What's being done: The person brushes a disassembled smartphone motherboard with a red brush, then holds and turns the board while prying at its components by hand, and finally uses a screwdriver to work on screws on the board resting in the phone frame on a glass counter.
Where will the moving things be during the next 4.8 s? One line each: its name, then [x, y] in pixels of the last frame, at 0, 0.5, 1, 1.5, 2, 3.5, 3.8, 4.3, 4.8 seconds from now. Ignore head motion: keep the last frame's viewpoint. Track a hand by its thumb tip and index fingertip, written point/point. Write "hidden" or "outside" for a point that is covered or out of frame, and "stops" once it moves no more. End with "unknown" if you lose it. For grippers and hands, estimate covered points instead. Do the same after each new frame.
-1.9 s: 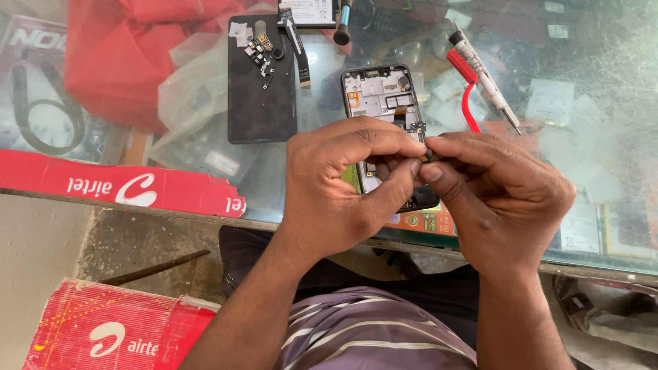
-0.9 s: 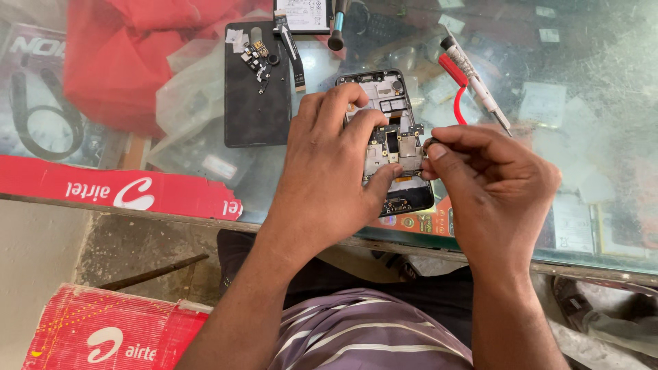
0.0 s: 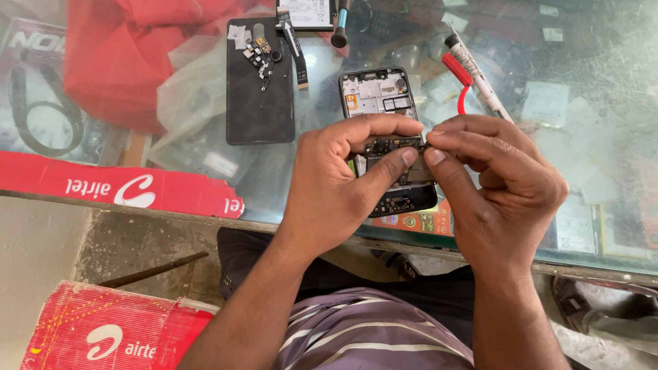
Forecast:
smartphone motherboard: [394, 162] [396, 164] [390, 164] [385, 165] [377, 167] [384, 172] stops
small black camera module: [426, 146] [427, 143] [422, 147] [417, 148] [410, 155] [416, 160] stops
left hand: [411, 157]/[415, 131] [416, 161]/[421, 133] [408, 158]/[413, 136] [403, 157]/[408, 137] [397, 159]/[399, 143] [401, 168]/[405, 150] stops
right hand: [434, 150]/[441, 138] [435, 141]/[442, 135] [432, 154]/[438, 143] [426, 151]/[437, 141] [423, 165]/[438, 152] [426, 162]/[443, 149] [425, 164]/[442, 156] stops

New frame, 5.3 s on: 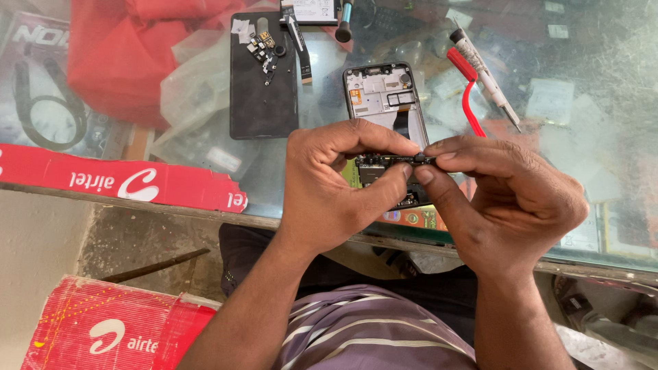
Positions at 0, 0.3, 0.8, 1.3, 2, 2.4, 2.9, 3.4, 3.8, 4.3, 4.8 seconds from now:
smartphone motherboard: [388, 171] [388, 171] [388, 171] [386, 170] [392, 169] [392, 169] [391, 168] [389, 152] [380, 143] [389, 147] [396, 158]
white precision screwdriver: [484, 75] [484, 75] [484, 75] [484, 75] [484, 75] [484, 75] [484, 75] [484, 75] [484, 79] [509, 79] [528, 120]
small black camera module: [421, 158] [421, 158] [420, 160] [421, 163] [420, 153] [419, 153] [418, 151] [417, 132] [407, 120] [419, 128] [426, 141]
right hand: [431, 163]/[448, 154] [429, 159]/[449, 151] [430, 163]/[449, 153] [428, 165]/[448, 155] [433, 160]/[450, 145] [434, 160]/[451, 146] [433, 159]/[449, 147] [558, 130]/[570, 126] [519, 128]/[529, 123] [570, 107]/[575, 112] [518, 150]/[523, 137]

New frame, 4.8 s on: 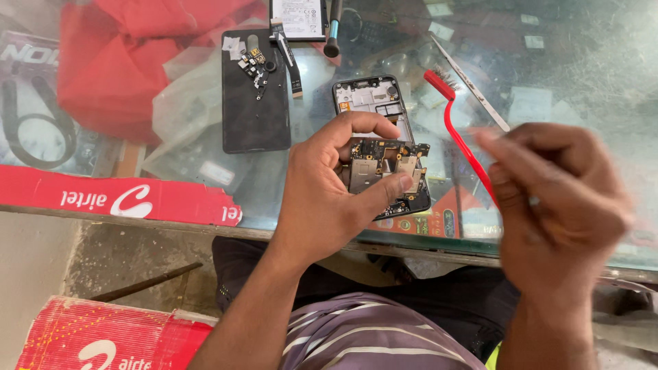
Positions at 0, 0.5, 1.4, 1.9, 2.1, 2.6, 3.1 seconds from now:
white precision screwdriver: [510, 126] [539, 183] [490, 259] [459, 242] [457, 239] [450, 237] [451, 239]
small black camera module: [414, 149] [406, 142] stops
left hand: [405, 179]/[394, 137] [398, 169]/[377, 125] [404, 179]/[389, 134] [404, 180]/[387, 135] [403, 179]/[387, 132] [403, 176]/[381, 136] [401, 177]/[379, 138]
right hand: [502, 155]/[506, 143] [571, 175]/[560, 171] [455, 218]/[480, 202] [428, 197]/[449, 201] [425, 188]/[445, 196] [420, 190]/[443, 194] [418, 194]/[443, 199]

